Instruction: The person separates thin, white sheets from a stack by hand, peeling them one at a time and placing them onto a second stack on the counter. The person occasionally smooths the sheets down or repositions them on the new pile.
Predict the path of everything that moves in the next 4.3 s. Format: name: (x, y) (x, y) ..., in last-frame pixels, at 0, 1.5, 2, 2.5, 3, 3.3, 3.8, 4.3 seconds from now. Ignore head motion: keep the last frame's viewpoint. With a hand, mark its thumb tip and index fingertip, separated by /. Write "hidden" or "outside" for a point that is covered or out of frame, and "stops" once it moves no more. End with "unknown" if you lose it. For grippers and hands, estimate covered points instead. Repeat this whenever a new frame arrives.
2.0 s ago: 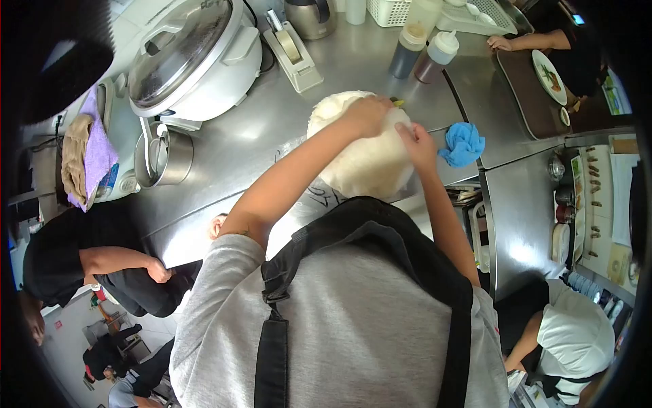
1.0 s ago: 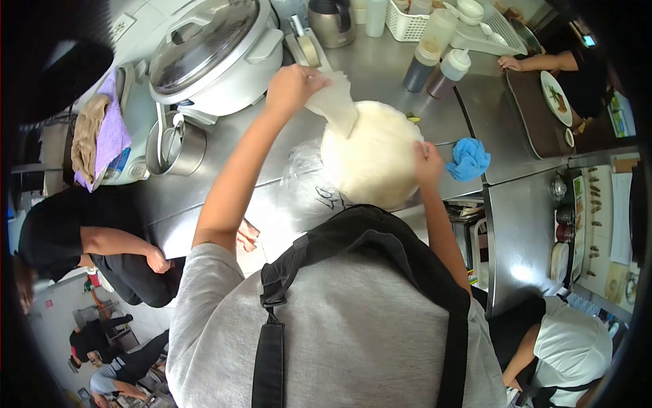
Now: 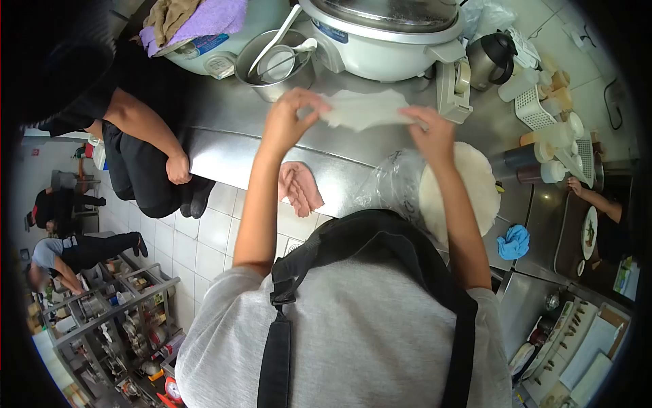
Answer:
thin white round sheet: (365, 110) (347, 137) stops
thin white round sheet: (464, 194) (465, 189) (459, 195) (459, 197) (467, 202) (469, 205) (467, 202) (482, 244)
left hand: (320, 112)/(325, 106) (430, 205)/(436, 169) (433, 187)/(438, 160) (457, 165)/(448, 153) (451, 161)/(438, 152) (456, 159)/(456, 139) (474, 180)/(487, 168) (472, 180)/(486, 167)
right hand: (410, 127)/(403, 110) (439, 200)/(445, 192) (481, 197)/(479, 200) (473, 168)/(476, 177) (511, 209)/(507, 212) (505, 221)/(501, 224) (493, 181)/(496, 185) (520, 252)/(514, 253)

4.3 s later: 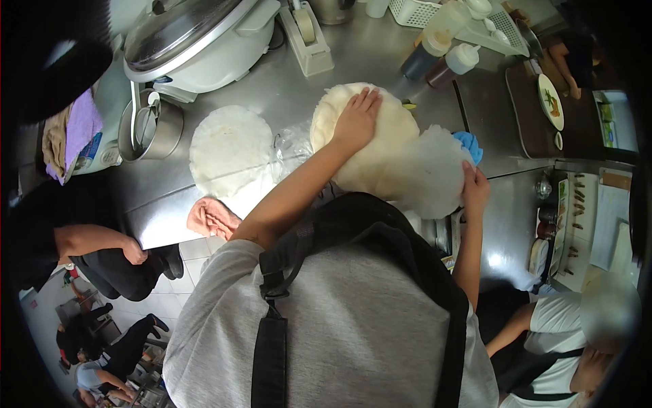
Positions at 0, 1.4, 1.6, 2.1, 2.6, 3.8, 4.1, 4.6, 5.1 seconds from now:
thin white round sheet: (423, 173) (186, 135) (216, 158) (227, 158) stops
pink cloth: (212, 218) (212, 218) (212, 218) (193, 215) (184, 213) stops
left hand: (370, 117)/(379, 96) (165, 166)/(164, 157) (206, 201)/(206, 189) (176, 204)/(166, 196) (321, 168)/(311, 150) (339, 163)/(318, 143) (339, 159)/(316, 142) (335, 160)/(330, 158) (333, 151)/(318, 144)
right hand: (467, 163)/(464, 166) (244, 120)/(239, 114) (262, 156)/(256, 153) (329, 172)/(325, 160) (344, 166)/(340, 155) (339, 156)/(341, 152) (345, 151)/(343, 150) stops

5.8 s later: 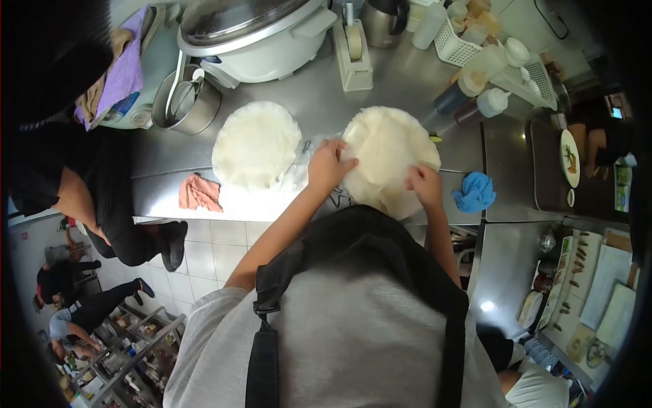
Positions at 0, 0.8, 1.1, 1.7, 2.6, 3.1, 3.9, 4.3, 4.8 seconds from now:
thin white round sheet: (392, 163) (409, 167) (423, 184) (467, 209) (351, 171) (229, 115) (257, 145) stops
left hand: (355, 163)/(343, 152) (379, 149)/(376, 122) (382, 152)/(381, 124) unknown
right hand: (407, 165)/(409, 172) (451, 171)/(447, 182) (471, 186)/(467, 191) (508, 216)/(503, 217) (380, 119)/(373, 105) (286, 116)/(275, 111) (350, 191)/(355, 167) (363, 185)/(366, 166) (356, 191)/(363, 171)

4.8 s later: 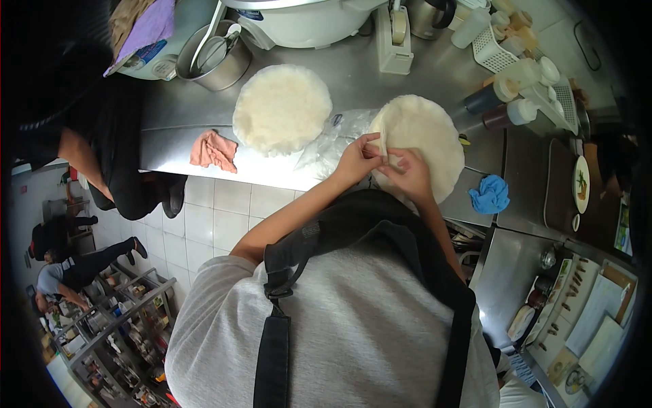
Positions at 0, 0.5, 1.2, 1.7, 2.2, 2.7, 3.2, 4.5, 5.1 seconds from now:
thin white round sheet: (418, 147) (417, 147) (414, 156) (414, 154) (422, 157) (452, 176) (471, 196) (440, 163) (453, 156)
left hand: (384, 160)/(379, 137) (384, 159)/(376, 137) (380, 156)/(377, 140) (398, 127)/(392, 101) (404, 125)/(399, 99) (403, 124)/(400, 99) (402, 125)/(399, 101) (481, 149)/(480, 145) (503, 143)/(501, 140)
right hand: (381, 170)/(390, 152) (387, 169)/(391, 154) (439, 155)/(440, 161) (426, 132)/(430, 132) (466, 141)/(471, 144) (500, 186)/(498, 190) (505, 216)/(499, 220) (460, 181)/(467, 174) (468, 175)/(476, 171)

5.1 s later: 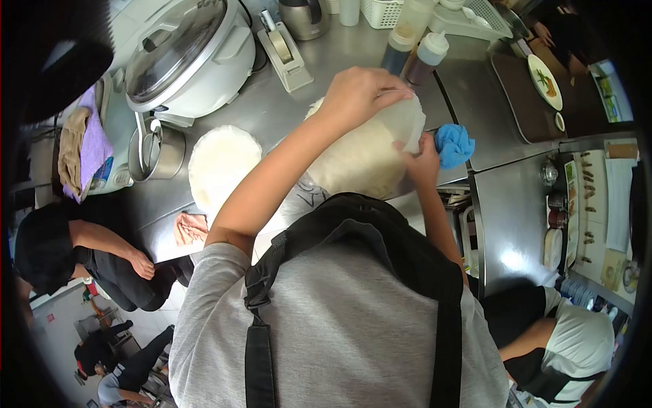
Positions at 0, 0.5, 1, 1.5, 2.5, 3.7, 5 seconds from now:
thin white round sheet: (379, 135) (354, 100) (272, 187) (225, 167) stops
left hand: (405, 96)/(404, 94) (324, 64)/(325, 67) (207, 184)/(215, 190) (203, 190)/(183, 172) (234, 181)/(221, 160) (318, 167)/(316, 163) (311, 146)/(315, 149)
right hand: (409, 142)/(415, 133) (410, 104)/(412, 95) (295, 133)/(295, 130) (249, 152)/(249, 124) (307, 175)/(311, 161) (320, 146)/(325, 144) (323, 148)/(324, 145)

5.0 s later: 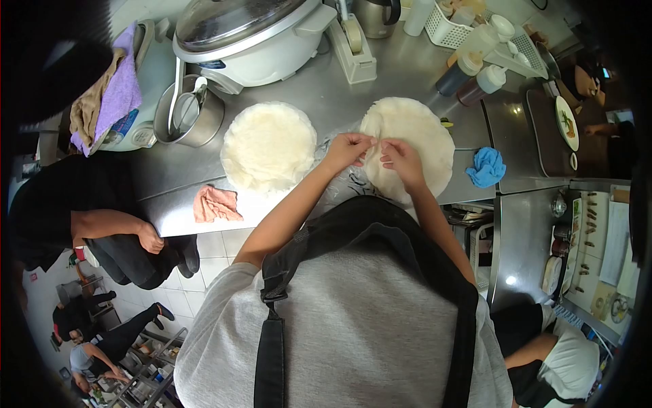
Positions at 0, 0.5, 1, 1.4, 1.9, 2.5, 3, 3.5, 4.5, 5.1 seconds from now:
thin white round sheet: (407, 148) (407, 148) (405, 156) (408, 155) (409, 158) (426, 144) (407, 159) (405, 148) (401, 138) (397, 152)
left hand: (374, 141)/(374, 145) (371, 143)/(368, 145) (367, 144)/(361, 143) (397, 173)/(398, 155) (408, 168)/(407, 159) (411, 193)/(419, 188) (428, 176)/(435, 167) (448, 139)/(450, 127) (417, 108)/(400, 98) (417, 126)/(421, 109)
right hand: (384, 146)/(382, 143) (383, 142)/(385, 146) (435, 150)/(435, 155) (430, 148)/(430, 151) (411, 179)/(416, 182) (465, 126)/(466, 126) (443, 173)/(454, 158) (455, 151)/(457, 148) (442, 153)/(458, 135) (427, 153)/(430, 133)

